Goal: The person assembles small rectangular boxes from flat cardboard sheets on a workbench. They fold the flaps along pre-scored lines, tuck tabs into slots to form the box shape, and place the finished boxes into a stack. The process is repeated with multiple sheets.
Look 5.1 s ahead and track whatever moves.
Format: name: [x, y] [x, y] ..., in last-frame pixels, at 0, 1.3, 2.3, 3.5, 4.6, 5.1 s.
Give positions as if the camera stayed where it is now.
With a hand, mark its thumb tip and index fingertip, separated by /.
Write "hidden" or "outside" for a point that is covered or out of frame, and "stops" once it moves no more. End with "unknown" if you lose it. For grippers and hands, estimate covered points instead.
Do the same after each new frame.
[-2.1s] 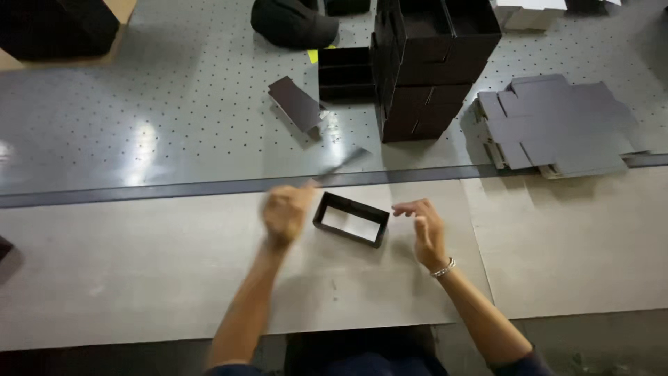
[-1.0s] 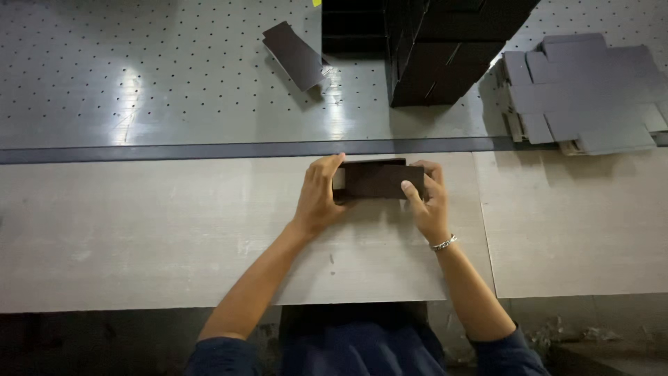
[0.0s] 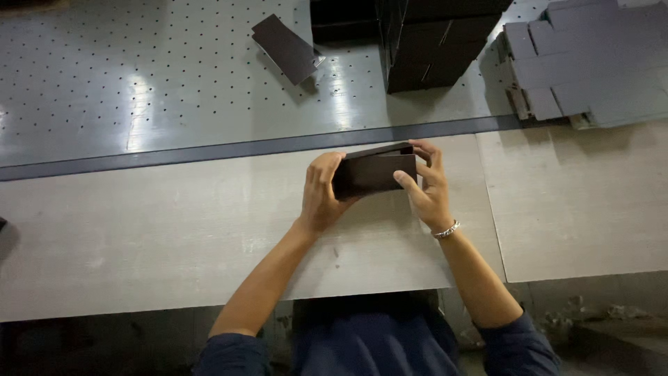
small black open box: [374, 168] [385, 170] [369, 179] outside outside outside
dark rectangular insert card: [378, 174] [393, 173] [373, 185] hidden hidden hidden
left hand: [370, 192]/[339, 155] [388, 192]/[406, 179] [362, 212]/[364, 195] [272, 127]/[274, 129] stops
right hand: [395, 172]/[396, 169] [411, 159]/[407, 148] [396, 181]/[388, 185] [349, 30]/[337, 17] [308, 40]/[318, 6] [310, 38]/[330, 5]

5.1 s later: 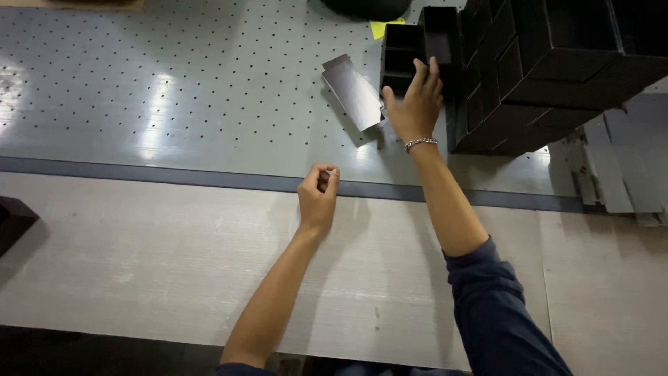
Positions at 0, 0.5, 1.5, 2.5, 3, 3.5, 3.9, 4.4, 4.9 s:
die-cut cardboard box blank, white inside and dark outside: [639, 159] [639, 159] outside outside [440, 253] [416, 252] [416, 249] [416, 246] [414, 237]
left hand: [336, 171]/[338, 174] [335, 170]/[337, 174] [335, 169]/[334, 172] [398, 232]/[394, 218] [418, 318]/[442, 298] [392, 291]/[400, 281] [411, 271]/[414, 237] [426, 330]/[422, 256] [387, 286]/[391, 287]
right hand: [387, 88]/[415, 62] [366, 125]/[356, 105] [607, 176]/[616, 176] outside [527, 321]/[595, 293] [466, 301]/[454, 293] [451, 273]/[471, 243] [450, 273]/[443, 242] [454, 300]/[455, 297]

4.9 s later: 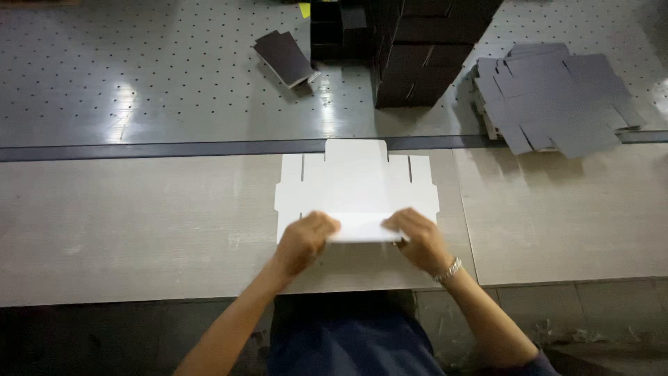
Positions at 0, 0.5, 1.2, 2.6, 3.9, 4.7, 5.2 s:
die-cut cardboard box blank, white inside and dark outside: [357, 193] [357, 193] [356, 191] [349, 203] [353, 209] [349, 199] [350, 193]
left hand: [328, 230]/[332, 231] [346, 228]/[346, 205] [358, 272]/[357, 213] [350, 224]/[361, 213] [323, 258]/[341, 223] [369, 258]/[358, 195] [338, 205]/[308, 167]
right hand: [386, 232]/[386, 229] [379, 225]/[377, 202] [381, 225]/[373, 199] [403, 163]/[393, 161] [394, 234]/[376, 218] [358, 205]/[349, 179] [384, 189]/[401, 160]

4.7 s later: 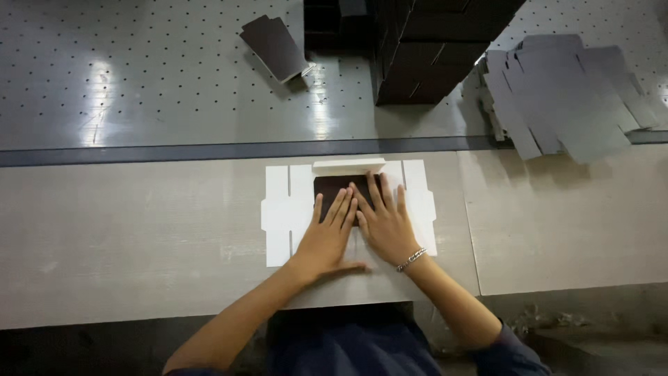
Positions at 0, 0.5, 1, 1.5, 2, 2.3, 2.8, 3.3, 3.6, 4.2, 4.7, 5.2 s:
die-cut cardboard box blank, white inside and dark outside: [349, 207] [350, 202] [348, 204] [347, 195] [348, 190] [340, 223] [335, 208] [346, 182] [345, 179] [342, 174] [336, 196] [327, 201]
left hand: [369, 269]/[358, 201] [337, 215]/[304, 176] [325, 250]/[331, 248] [358, 248]/[352, 209] [360, 239]/[354, 198] [332, 246]/[337, 249] [296, 230]/[301, 224] [349, 216]/[349, 206] [342, 220]/[345, 199] [333, 197]/[345, 172] [334, 204]/[342, 205] [318, 220]/[319, 213]
right hand: [358, 213]/[349, 185] [386, 197]/[405, 165] [386, 252]/[370, 243] [370, 219]/[365, 191] [391, 202]/[393, 175] [384, 265]/[387, 239] [365, 286]/[363, 228] [362, 236]/[363, 210] [360, 221]/[364, 200] [362, 182]/[361, 172] [362, 217]/[362, 209] [352, 217]/[352, 205]

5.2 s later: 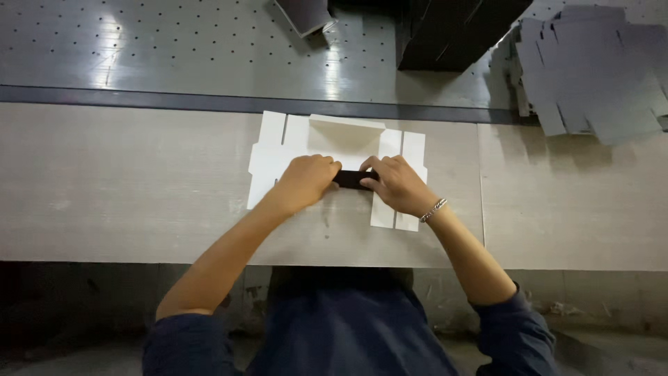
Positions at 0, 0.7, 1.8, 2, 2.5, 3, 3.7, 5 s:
die-cut cardboard box blank, white inside and dark outside: [340, 165] [339, 172] [362, 179] [364, 179] [360, 167] [365, 167] [363, 154] [361, 147]
left hand: [330, 183]/[331, 176] [343, 191]/[364, 184] [321, 232]/[332, 219] [334, 248]/[334, 221] [360, 235]/[367, 206] [343, 202]/[344, 188] [350, 210]/[351, 194] [371, 198]/[368, 156]
right hand: [364, 182]/[365, 170] [374, 198]/[361, 170] [410, 237]/[399, 200] [409, 227]/[408, 195] [382, 205]/[377, 176] [387, 197]/[393, 187] [378, 212]/[377, 199] [362, 185]/[366, 149]

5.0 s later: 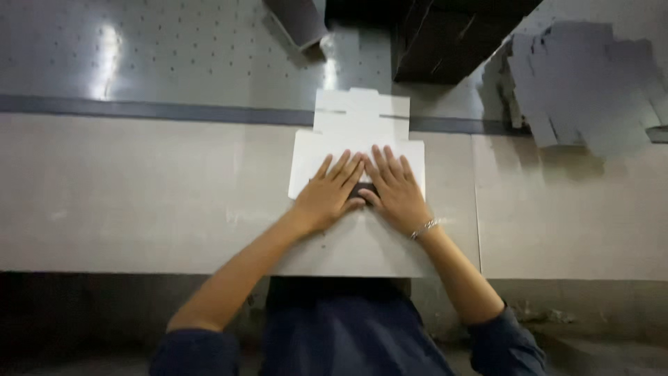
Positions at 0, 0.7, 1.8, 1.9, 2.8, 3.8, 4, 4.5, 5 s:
die-cut cardboard box blank, white inside and dark outside: [358, 155] [377, 178] [333, 123] [309, 150] [326, 186] [355, 190] [358, 190] [352, 178] [351, 163]
left hand: [367, 205]/[365, 164] [314, 207]/[317, 193] [318, 197]/[296, 184] [344, 211]/[323, 196] [371, 212]/[371, 192] [323, 287]/[346, 223] [322, 286]/[341, 234] [320, 232]/[316, 214] [345, 225]/[350, 203]
right hand: [358, 192]/[362, 156] [336, 223]/[333, 197] [350, 236]/[346, 216] [346, 217]/[352, 206] [398, 213]/[389, 201] [374, 279]/[361, 234] [379, 268]/[369, 226] [380, 242]/[380, 218] [359, 200]/[369, 169]

